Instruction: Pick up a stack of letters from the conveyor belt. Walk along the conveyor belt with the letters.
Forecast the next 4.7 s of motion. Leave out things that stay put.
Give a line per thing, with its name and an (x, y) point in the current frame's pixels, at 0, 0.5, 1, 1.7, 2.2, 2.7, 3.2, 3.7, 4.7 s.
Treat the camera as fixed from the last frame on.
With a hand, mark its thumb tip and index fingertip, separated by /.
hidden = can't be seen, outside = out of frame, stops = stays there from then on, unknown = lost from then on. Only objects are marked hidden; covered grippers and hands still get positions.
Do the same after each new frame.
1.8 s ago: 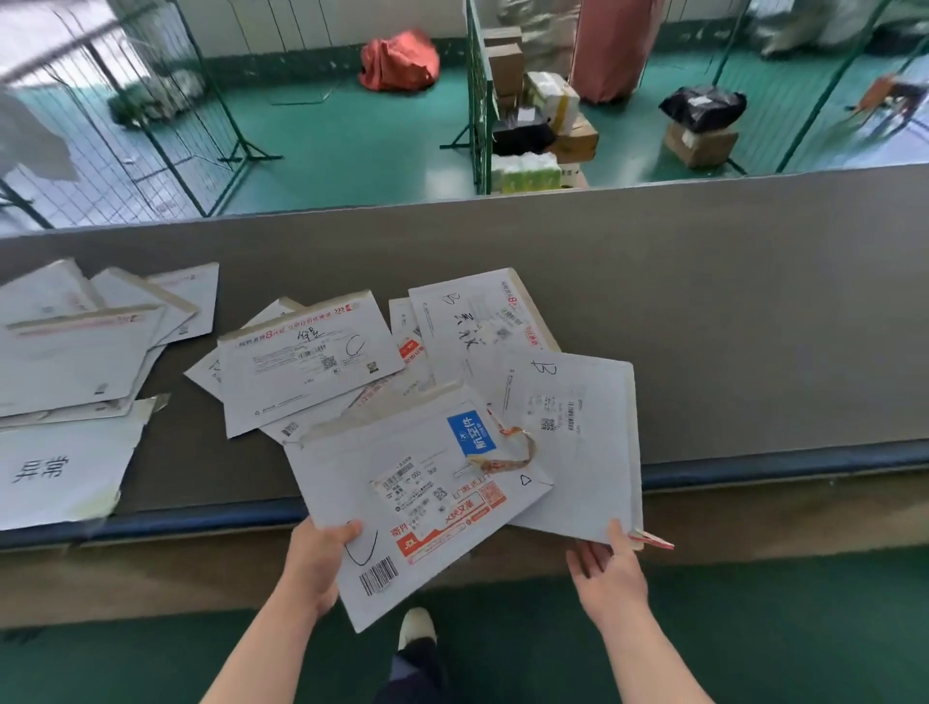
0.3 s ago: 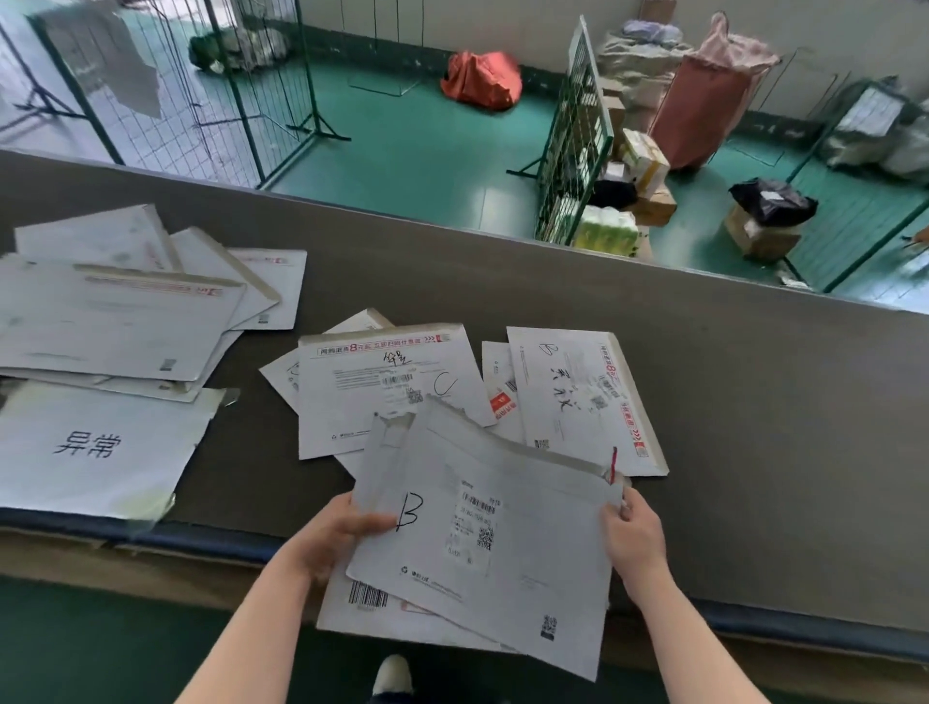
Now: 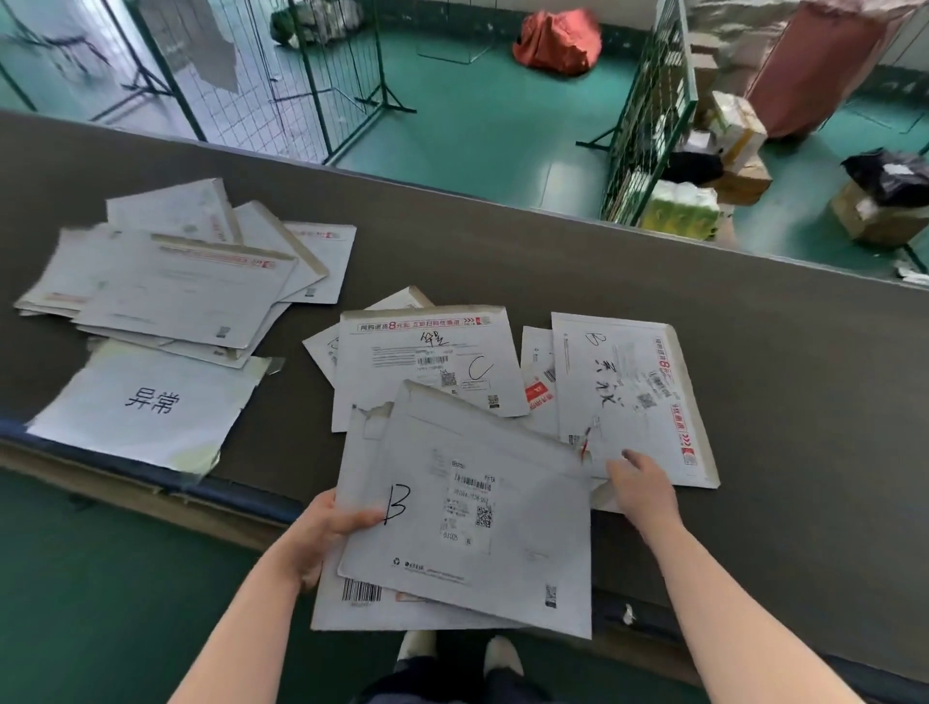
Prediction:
envelope marked C with blue sticker: (380, 598) (396, 642) (359, 659) outside (128, 682) outside outside outside outside
envelope marked B with red tear strip: (476, 511) (469, 530) (425, 530) (306, 586) (262, 540) (38, 562) outside outside outside
envelope marked B with large handwritten characters: (627, 398) (596, 381) (558, 422) (504, 473) (473, 382) (153, 392) outside outside outside
left hand: (387, 521)/(393, 503) (363, 561)/(366, 542) (318, 578)/(320, 557) (187, 610)/(195, 590) (120, 583)/(130, 566) outside outside outside outside
right hand: (612, 460)/(621, 449) (579, 471)/(584, 458) (545, 469)/(558, 497) (516, 579)/(578, 605) (489, 478)/(490, 465) (222, 486)/(225, 472) outside outside outside

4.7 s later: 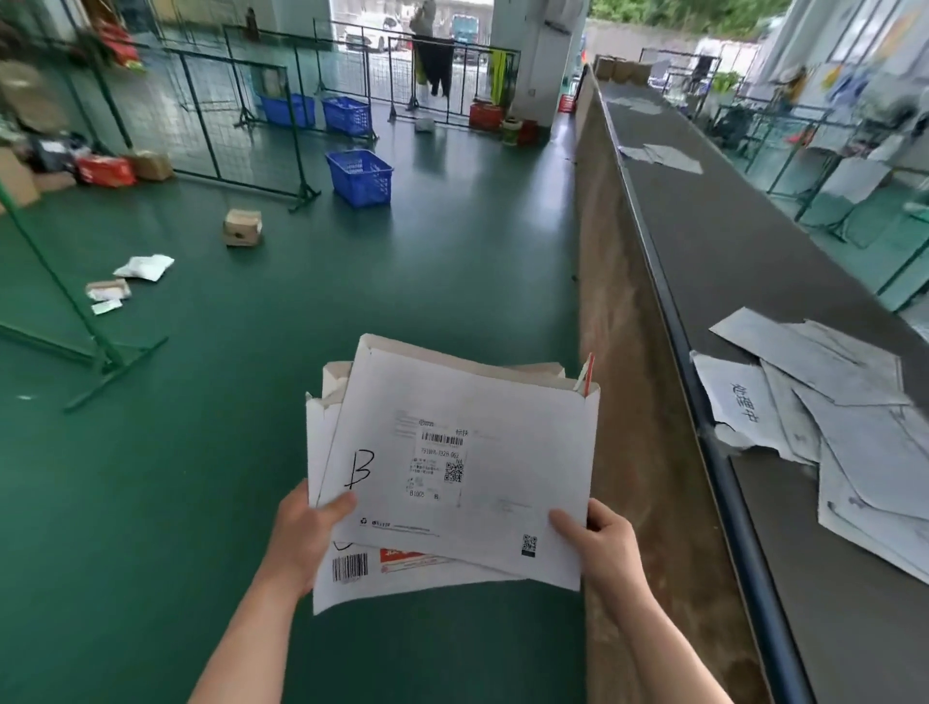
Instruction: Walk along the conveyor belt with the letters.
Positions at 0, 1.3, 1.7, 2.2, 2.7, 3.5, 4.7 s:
envelope marked C with blue sticker: (392, 566) (526, 222) (553, 194) (590, 162) (591, 144) (612, 132) (637, 138)
envelope marked B with red tear strip: (467, 462) (553, 194) (581, 172) (615, 146) (613, 126) (640, 123) (667, 116)
envelope marked B with large handwritten characters: (523, 372) (576, 163) (604, 150) (636, 128) hidden hidden (671, 127)
left hand: (356, 494)/(358, 473) (512, 207)/(511, 202) (544, 177)/(544, 176) (586, 140)/(587, 142) (585, 124)/(585, 127) (602, 124)/(604, 123) (639, 127)/(647, 133)
right hand: (552, 517)/(553, 516) (590, 204)/(590, 203) (610, 190)/(610, 187) (637, 163)/(636, 161) (633, 141)/(633, 142) (650, 136)/(651, 134) (643, 138)/(639, 148)

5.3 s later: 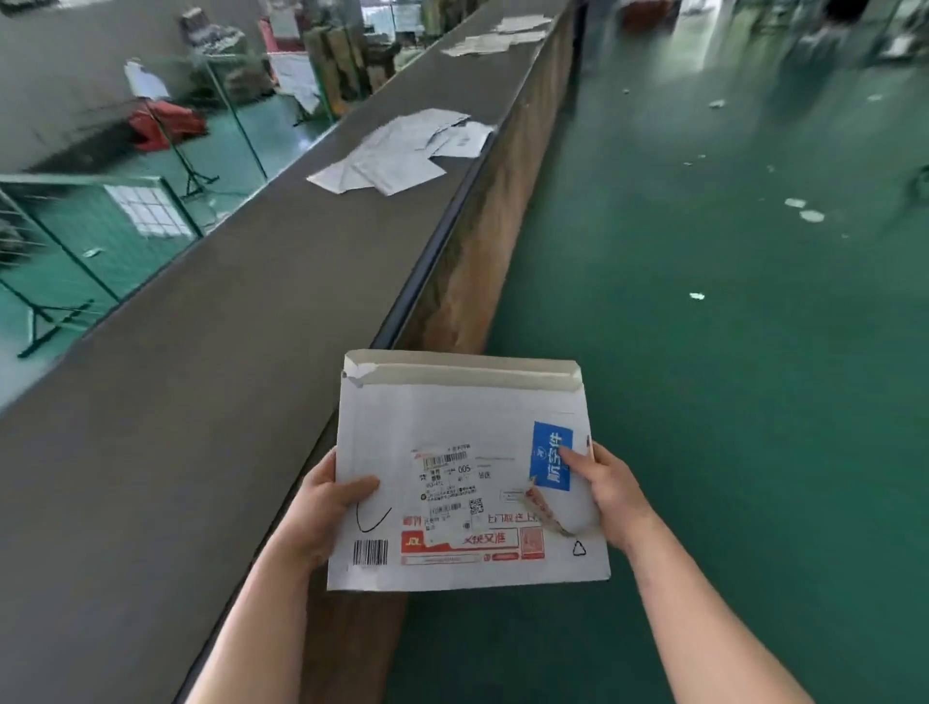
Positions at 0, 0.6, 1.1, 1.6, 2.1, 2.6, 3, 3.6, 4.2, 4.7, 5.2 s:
envelope marked C with blue sticker: (464, 476) (490, 288) (575, 200) (528, 145) (469, 113) (428, 102) (390, 127) (394, 147) stops
envelope marked B with large handwritten characters: (249, 405) (483, 201) (583, 127) (517, 82) (450, 56) (438, 107) (455, 132) (445, 133) (492, 167) (532, 248) (456, 424)
left hand: (385, 488)/(376, 456) (430, 280)/(427, 267) (536, 176)/(533, 174) (496, 127)/(493, 130) (438, 91)/(440, 101) (419, 98)/(421, 113) (447, 130)/(454, 134) (452, 120)/(457, 127) (538, 163)/(534, 170) (595, 254)/(587, 255) (545, 425)/(539, 431)
right hand: (555, 456)/(554, 450) (546, 271)/(542, 262) (627, 182)/(629, 173) (562, 124)/(560, 121) (500, 90)/(500, 89) (460, 79)/(457, 77) (414, 94)/(412, 100) (428, 131)/(431, 147) (460, 165)/(456, 173) (478, 239)/(477, 243) (376, 414)/(378, 413)

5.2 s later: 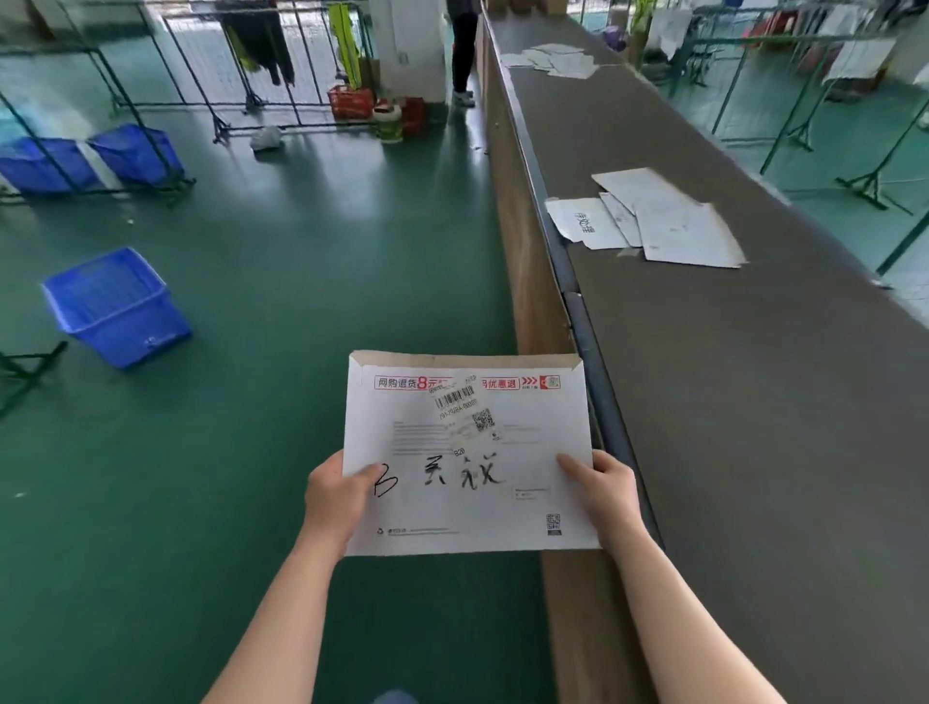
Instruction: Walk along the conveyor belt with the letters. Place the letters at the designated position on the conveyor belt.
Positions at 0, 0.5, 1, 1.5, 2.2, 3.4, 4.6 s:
envelope marked B with large handwritten characters: (469, 454) (412, 293) (487, 202) (576, 157) (620, 156) hidden hidden
left hand: (379, 466)/(384, 452) (353, 301)/(356, 291) (438, 206)/(439, 203) (528, 156)/(532, 160) (594, 147)/(596, 141) (547, 561)/(548, 570) unknown
right hand: (560, 457)/(562, 466) (479, 324)/(478, 325) (535, 233)/(533, 229) (601, 186)/(610, 184) (635, 171)/(663, 179) (494, 552)/(500, 586) unknown

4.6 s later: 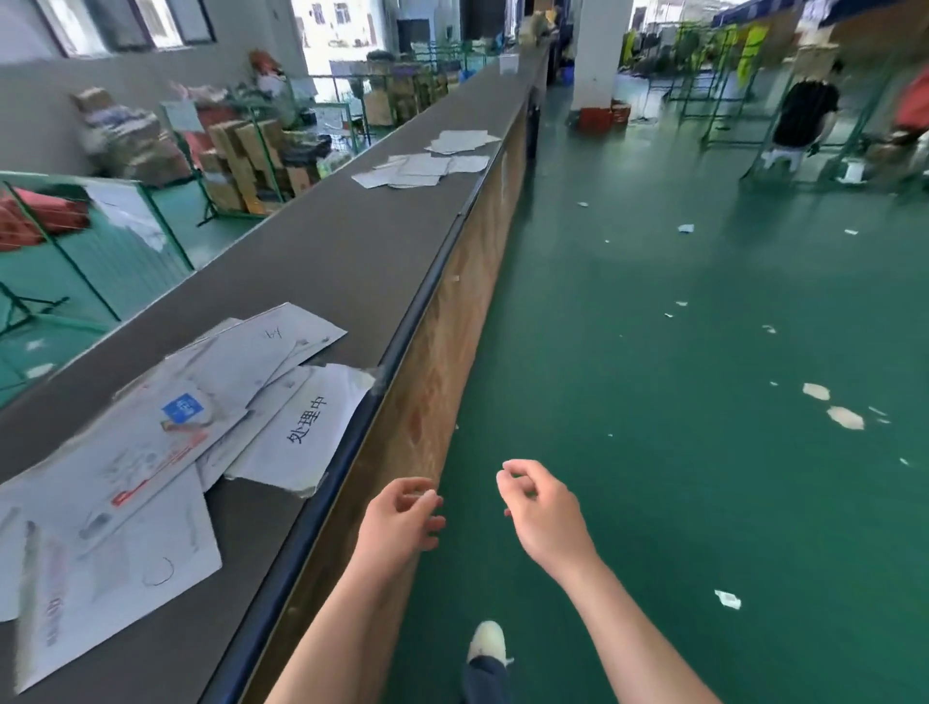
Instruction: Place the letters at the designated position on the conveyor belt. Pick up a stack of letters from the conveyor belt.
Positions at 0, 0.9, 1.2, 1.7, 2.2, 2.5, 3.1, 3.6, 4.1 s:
envelope marked C with handwritten characters: hidden hidden (454, 146) (454, 146) (454, 146) (454, 146) (454, 146) (469, 153) (477, 154)
left hand: (432, 498)/(434, 490) (530, 216)/(530, 215) (498, 215)/(497, 215) (500, 162)/(500, 162) (516, 133)/(515, 133) (504, 134)/(503, 134) (482, 134)/(473, 137) (495, 140)/(484, 143) (500, 140)/(489, 144)
right hand: (500, 474)/(497, 472) (559, 213)/(556, 216) (519, 194)/(517, 193) (522, 161)/(521, 163) (536, 134)/(535, 137) (522, 133)/(521, 135) (495, 125)/(494, 127) (482, 130)/(478, 133) (487, 131)/(485, 135)

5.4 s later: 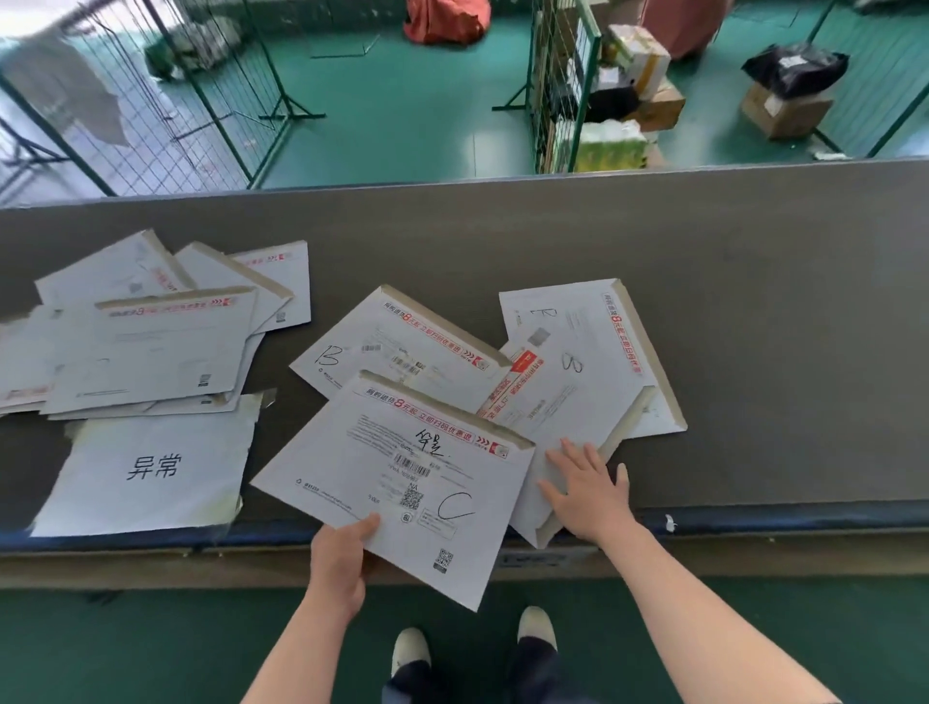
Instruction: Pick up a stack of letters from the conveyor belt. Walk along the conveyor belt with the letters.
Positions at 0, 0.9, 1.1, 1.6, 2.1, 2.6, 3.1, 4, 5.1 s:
envelope marked C with handwritten characters: (399, 482) (463, 466) (426, 475) (247, 599) outside outside outside outside outside
envelope marked B with red printed banner: (569, 421) (639, 385) (655, 319) (372, 407) (78, 605) outside outside outside outside
left hand: (378, 523)/(369, 500) (435, 511)/(435, 487) (401, 529)/(404, 503) (196, 693)/(199, 658) outside outside outside outside outside
right hand: (540, 477)/(547, 447) (720, 471)/(716, 458) (709, 418)/(707, 404) (437, 461)/(430, 450) (119, 627)/(116, 608) outside outside outside outside

